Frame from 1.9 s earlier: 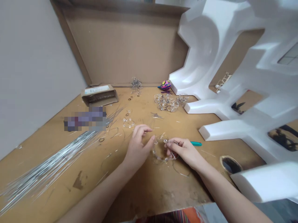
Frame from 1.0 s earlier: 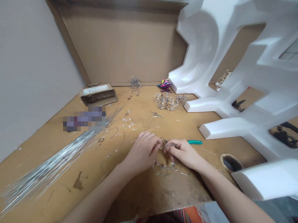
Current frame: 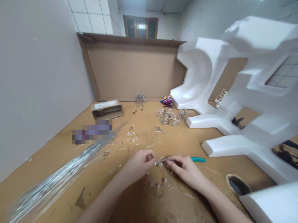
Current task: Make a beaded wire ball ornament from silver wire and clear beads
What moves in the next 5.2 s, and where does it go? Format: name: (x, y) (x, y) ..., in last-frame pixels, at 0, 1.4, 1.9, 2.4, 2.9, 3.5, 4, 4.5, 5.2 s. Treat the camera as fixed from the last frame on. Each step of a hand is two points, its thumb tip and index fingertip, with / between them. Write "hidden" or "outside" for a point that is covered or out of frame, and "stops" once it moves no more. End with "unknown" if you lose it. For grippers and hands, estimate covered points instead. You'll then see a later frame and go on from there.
silver wire ring with clear beads: (160, 175) (153, 179) (153, 176) (155, 175) (155, 176) (152, 178) stops
teal-handled needle-nose pliers: (196, 159) (196, 159) (196, 159) (196, 159) (196, 159) (196, 159) (189, 174) (188, 164) (184, 156)
left hand: (155, 159)/(155, 164) (151, 152)/(152, 156) (160, 153)/(157, 155) (159, 151)/(156, 154) (162, 154)/(159, 157) (159, 153)/(155, 154) (157, 151)/(154, 153) (157, 152)/(153, 154) (159, 156)/(152, 158)
right hand: (168, 161)/(166, 165) (159, 152)/(159, 155) (162, 155)/(161, 155) (163, 156)/(164, 156) (160, 159)/(160, 151) (179, 172)/(176, 154) (197, 191)/(185, 163) (191, 163)/(189, 154) (190, 148)/(185, 144)

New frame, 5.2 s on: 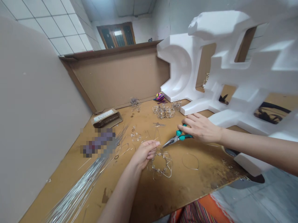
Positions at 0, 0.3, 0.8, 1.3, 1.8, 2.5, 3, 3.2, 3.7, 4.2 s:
teal-handled needle-nose pliers: (180, 136) (180, 136) (183, 140) (186, 135) (180, 139) (178, 140) (182, 144) (182, 144) (183, 148) (184, 142)
left hand: (160, 143)/(156, 147) (161, 143)/(157, 147) (164, 142)/(160, 145) (163, 145)/(159, 152) (159, 143)/(155, 148) (159, 143)/(155, 149) (161, 144)/(159, 152) (160, 143)/(158, 151) (161, 145)/(160, 152) (161, 142)/(160, 148)
right hand: (185, 130)/(180, 128) (185, 130)/(180, 129) (194, 141)/(189, 140) (199, 136)/(190, 133) (188, 131)/(181, 129) (185, 131)/(179, 132) (192, 147)/(191, 145) (192, 146)/(185, 141) (189, 154)/(186, 148) (184, 146)/(184, 138)

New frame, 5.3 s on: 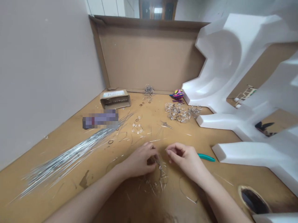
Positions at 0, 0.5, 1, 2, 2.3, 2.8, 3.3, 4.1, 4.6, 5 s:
silver wire ring with clear beads: (156, 175) (155, 172) (154, 173) (154, 164) (157, 164) (160, 166) (162, 171) (163, 170) (163, 172) (165, 174)
left hand: (153, 163)/(158, 161) (151, 161)/(157, 160) (152, 162)/(157, 159) (153, 147)/(151, 149) (154, 145)/(151, 151) (155, 148)/(156, 153) (157, 152)/(158, 155) (159, 154)/(161, 156) (157, 158)/(159, 157) (157, 159)/(157, 161)
right hand: (168, 151)/(166, 154) (161, 159)/(160, 162) (161, 156)/(159, 160) (159, 160)/(159, 158) (160, 154)/(162, 157) (163, 155)/(163, 157) (167, 162)/(166, 161) (166, 157)/(164, 157) (165, 159)/(162, 154) (167, 159)/(164, 155)

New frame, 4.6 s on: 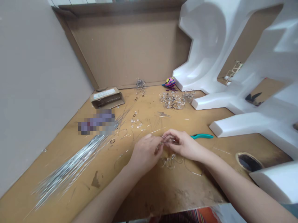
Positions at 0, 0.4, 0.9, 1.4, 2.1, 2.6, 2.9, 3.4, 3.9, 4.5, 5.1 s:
left hand: (160, 145)/(162, 145) (160, 146)/(161, 148) (159, 150)/(161, 151) (160, 146)/(159, 138) (160, 141)/(163, 144) (158, 145)/(158, 152) (159, 145)/(159, 152) (162, 149)/(159, 154) (161, 148)/(164, 148) stops

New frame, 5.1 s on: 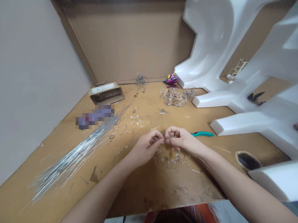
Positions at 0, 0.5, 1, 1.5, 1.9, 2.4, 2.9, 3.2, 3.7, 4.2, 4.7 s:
left hand: (163, 140)/(163, 143) (163, 137)/(164, 140) (164, 139)/(163, 142) (164, 137)/(163, 140) (162, 141)/(161, 145) (160, 143)/(161, 148) (161, 145)/(161, 150) (161, 147)/(162, 150) (161, 146)/(162, 151) (162, 149)/(165, 155) (163, 142)/(166, 147)
right hand: (167, 141)/(167, 138) (166, 141)/(167, 138) (168, 141)/(167, 138) (167, 139)/(167, 138) (165, 143)/(165, 140) (167, 145)/(164, 143) (169, 149)/(166, 145) (169, 149)/(167, 147) (167, 148)/(168, 149) (171, 149)/(168, 150) (170, 149)/(169, 145)

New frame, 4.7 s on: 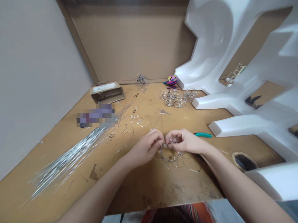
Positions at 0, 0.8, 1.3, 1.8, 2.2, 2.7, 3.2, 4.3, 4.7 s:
silver wire ring with clear beads: (169, 153) (168, 152) (168, 156) (169, 149) (165, 153) (164, 152) (166, 152) (167, 161) (167, 164)
left hand: (163, 141)/(165, 146) (164, 140)/(166, 146) (165, 142)/(166, 149) (163, 135)/(166, 141) (161, 132)/(162, 138) (159, 131)/(163, 135) (160, 132)/(165, 134) (165, 138)/(168, 144) (163, 137)/(166, 143)
right hand: (169, 148)/(169, 145) (172, 145)/(168, 142) (170, 149)/(168, 145) (169, 145)/(168, 142) (167, 146)/(167, 142) (167, 142)/(167, 141) (170, 139)/(167, 136) (170, 154)/(171, 150) (171, 154)/(174, 152)

